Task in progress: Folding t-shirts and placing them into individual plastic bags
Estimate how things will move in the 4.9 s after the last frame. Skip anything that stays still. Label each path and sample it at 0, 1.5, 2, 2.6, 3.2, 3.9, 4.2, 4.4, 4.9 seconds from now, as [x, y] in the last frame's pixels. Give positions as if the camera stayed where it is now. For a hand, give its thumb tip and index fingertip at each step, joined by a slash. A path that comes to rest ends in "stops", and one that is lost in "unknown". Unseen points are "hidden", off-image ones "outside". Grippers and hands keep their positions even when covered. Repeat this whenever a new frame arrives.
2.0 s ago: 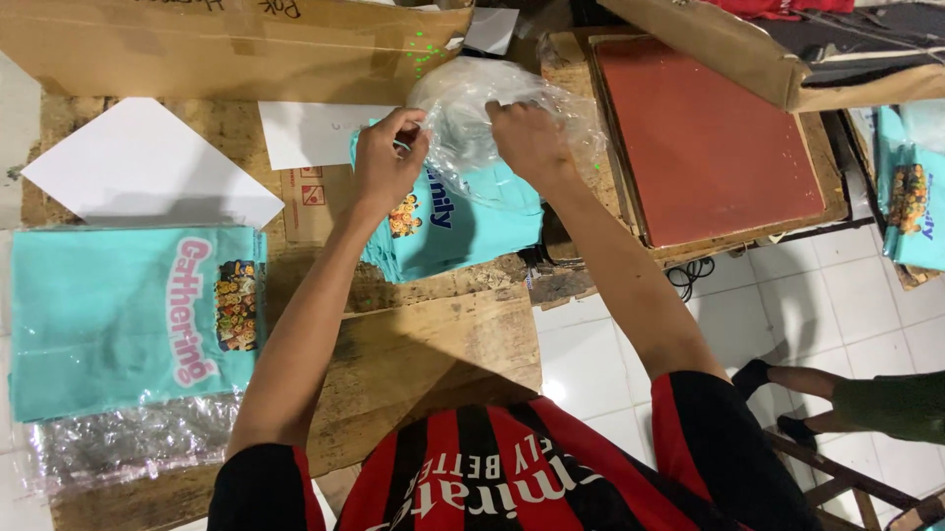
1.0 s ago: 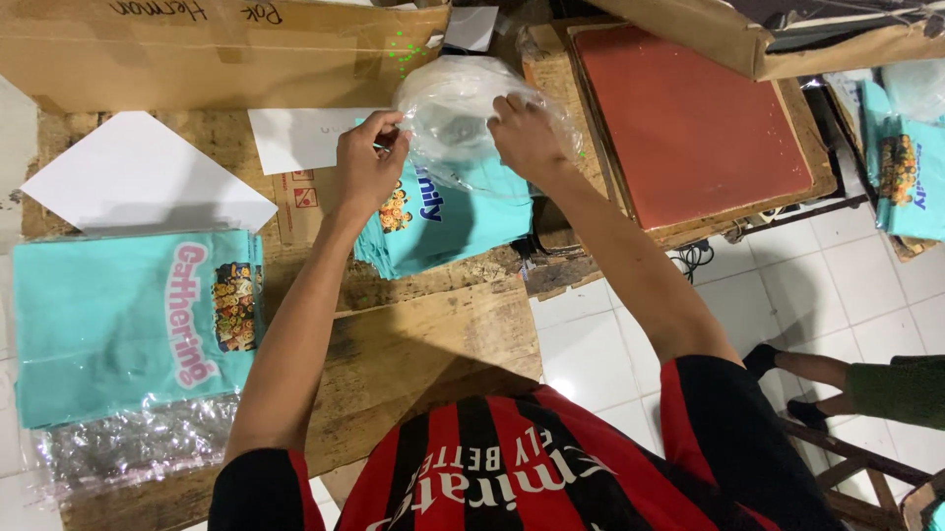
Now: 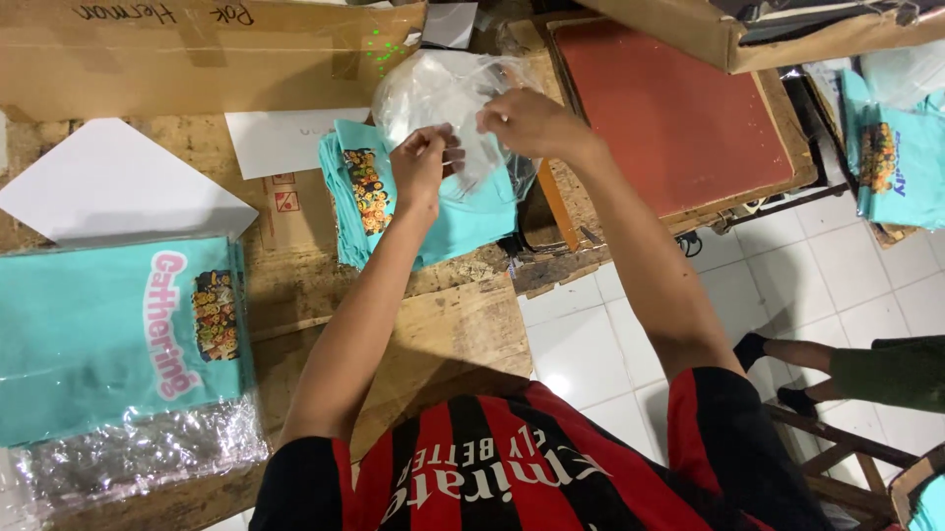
clear flat plastic packaging bag: hidden hidden hidden [580, 94] [352, 272] [525, 435] [470, 412] [419, 397] [357, 374]
clear creased plastic packaging bag: hidden [454, 91] [407, 101] [238, 123] [227, 195] stops
crumpled translucent bag of plastic packaging: [450, 118] [468, 106] [466, 132] stops
left hand: [447, 130]/[452, 134] [415, 112]/[406, 62] [358, 100]/[353, 95] [218, 185]/[211, 199] [316, 306]/[314, 265] [361, 389]/[364, 393] [321, 399]/[327, 402] [293, 370]/[296, 372] [269, 345]/[272, 347]

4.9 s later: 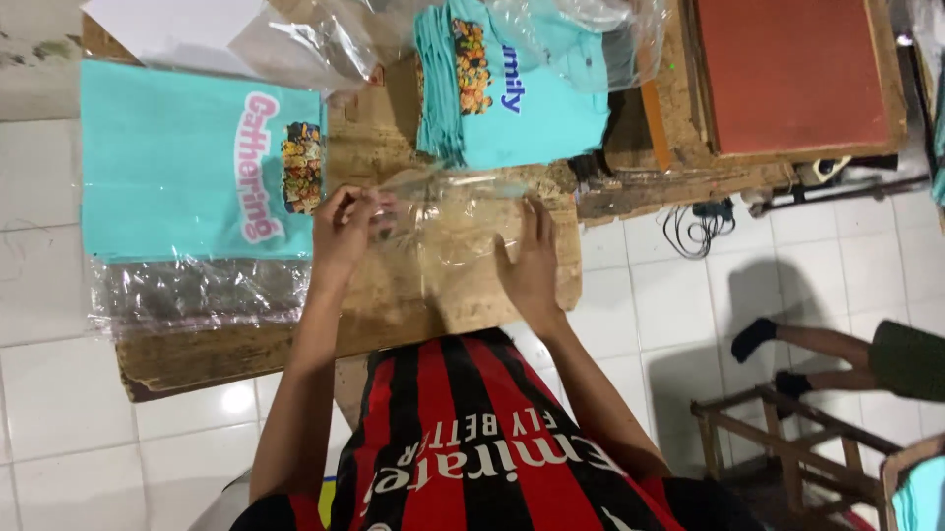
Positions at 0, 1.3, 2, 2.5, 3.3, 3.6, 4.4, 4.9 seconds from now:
clear flat plastic packaging bag: [450, 243] [515, 269] [510, 281] [509, 137] [422, 140] [399, 196] [434, 227] [433, 240]
left hand: [379, 192]/[378, 196] [502, 237]/[499, 236] [496, 251]/[505, 234] [421, 105]/[451, 120] [479, 213]/[486, 193] [489, 224]/[497, 207] [505, 244]/[516, 229] [520, 274]/[529, 261]
right hand: [497, 241]/[516, 199] [548, 226]/[530, 235] [508, 246]/[526, 226] [603, 126]/[595, 133] [489, 227]/[483, 200] [484, 213]/[460, 206] [500, 271]/[487, 259] [488, 285]/[480, 273]

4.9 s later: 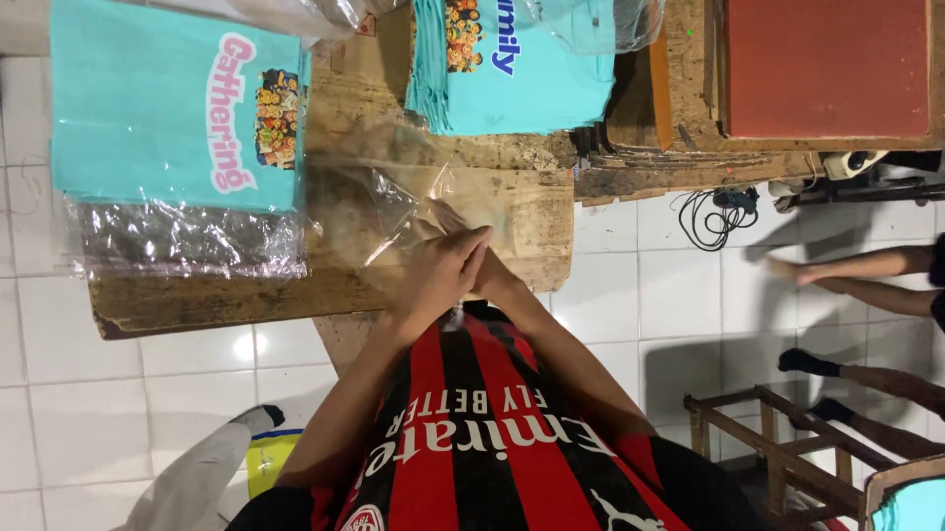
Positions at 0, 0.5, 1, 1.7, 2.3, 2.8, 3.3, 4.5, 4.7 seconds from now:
clear flat plastic packaging bag: [406, 207] [422, 227] [458, 232] [455, 234] [455, 247] [451, 253] [447, 242] stops
left hand: [484, 249]/[496, 236] [496, 272]/[512, 259] [537, 326]/[542, 322] [397, 267]/[352, 240] [427, 261]/[426, 269] [447, 278]/[432, 272] [399, 195]/[362, 184] [372, 201]/[362, 198] [367, 198]/[358, 197]
right hand: [467, 258]/[460, 246] [457, 258]/[448, 237] [449, 248]/[441, 220] [446, 266]/[433, 203] [435, 235]/[437, 208] [438, 230]/[447, 197] [478, 232]/[453, 201] [430, 251]/[425, 213] [430, 250]/[431, 207]

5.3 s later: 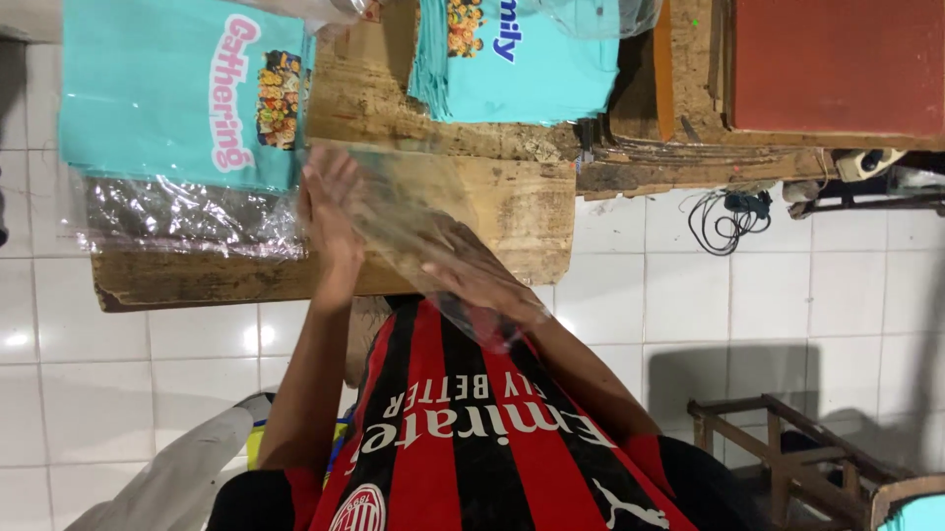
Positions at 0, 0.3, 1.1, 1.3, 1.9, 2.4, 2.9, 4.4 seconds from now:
clear flat plastic packaging bag: [413, 236] [425, 219] [431, 211] [459, 209] [461, 225] [462, 231] [472, 231] [232, 149]
left hand: [306, 167]/[316, 150] [320, 141]/[322, 127] [438, 243]/[423, 238] [425, 248]/[420, 246] [421, 263]/[425, 264] [385, 234]/[407, 226] [412, 197]/[414, 197] [111, 139]/[110, 128]
right hand: [421, 280]/[407, 237] [430, 288]/[420, 243] [442, 239]/[447, 197] [472, 221]/[492, 179] [461, 243]/[471, 201] [461, 246]/[470, 205] [492, 293]/[479, 270] [473, 54]/[475, 30]

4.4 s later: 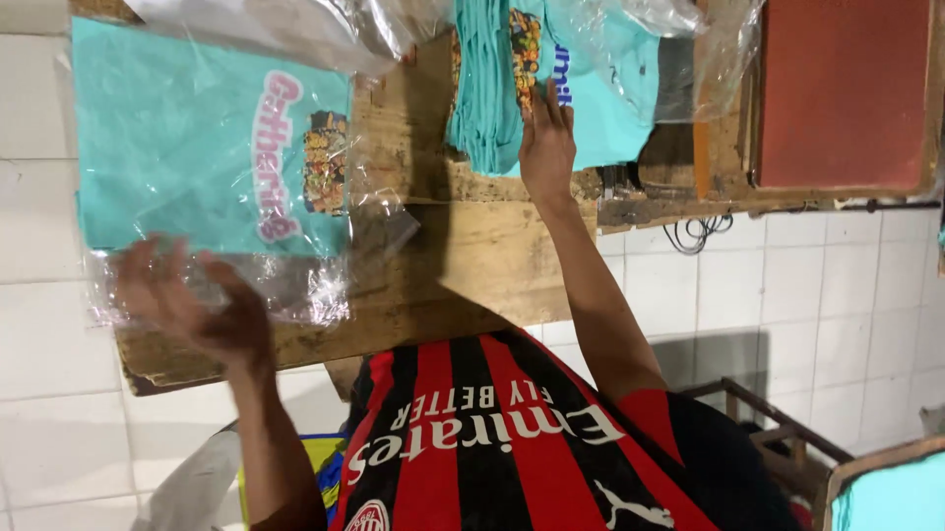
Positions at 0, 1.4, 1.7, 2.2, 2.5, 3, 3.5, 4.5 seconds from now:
clear flat plastic packaging bag: [288, 184] [288, 184] [288, 184] [288, 184] [288, 184] [288, 184] [272, 226] [462, 275]
folded turquoise printed t-shirt: [579, 91] [477, 241] [486, 271] [494, 268] [495, 265] [512, 265] [517, 287] [614, 321]
left hand: [201, 253]/[199, 241] [479, 293]/[467, 290] [470, 295]/[454, 285] [479, 294]/[466, 281] [500, 284]/[490, 281] [480, 321]/[486, 303] [358, 264]/[359, 259] [555, 303]/[555, 294]
right hand: [530, 112]/[531, 87] [536, 244]/[549, 227] [539, 284]/[533, 263] [545, 278]/[551, 248] [526, 282]/[532, 249] [529, 281]/[536, 251] [538, 307]/[542, 280] [657, 368]/[651, 341]

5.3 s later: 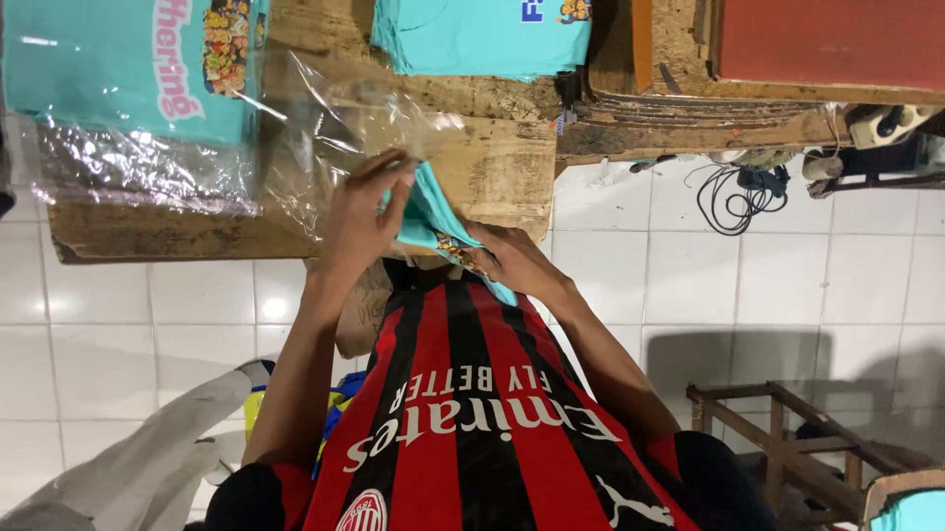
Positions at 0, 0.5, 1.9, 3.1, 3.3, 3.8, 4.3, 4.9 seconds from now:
clear flat plastic packaging bag: [347, 155] [388, 122] [381, 155] [343, 156] [353, 159] [373, 168] [377, 167] [362, 169]
folded turquoise printed t-shirt: [440, 229] [439, 186] [424, 188] [360, 179] [359, 173] [360, 163] [355, 159] [361, 165]
left hand: [410, 178]/[418, 164] [467, 199]/[480, 185] [427, 199]/[399, 208] [393, 246]/[395, 241] [396, 262]/[402, 257] [317, 207]/[311, 194] [369, 224]/[373, 223] [375, 229]/[379, 228]
right hand: [476, 248]/[456, 221] [468, 228]/[462, 196] [446, 212]/[441, 181] [371, 202]/[384, 167] [366, 192]/[381, 159] [361, 183]/[377, 147] [369, 184]/[371, 155] [382, 179]/[378, 144]

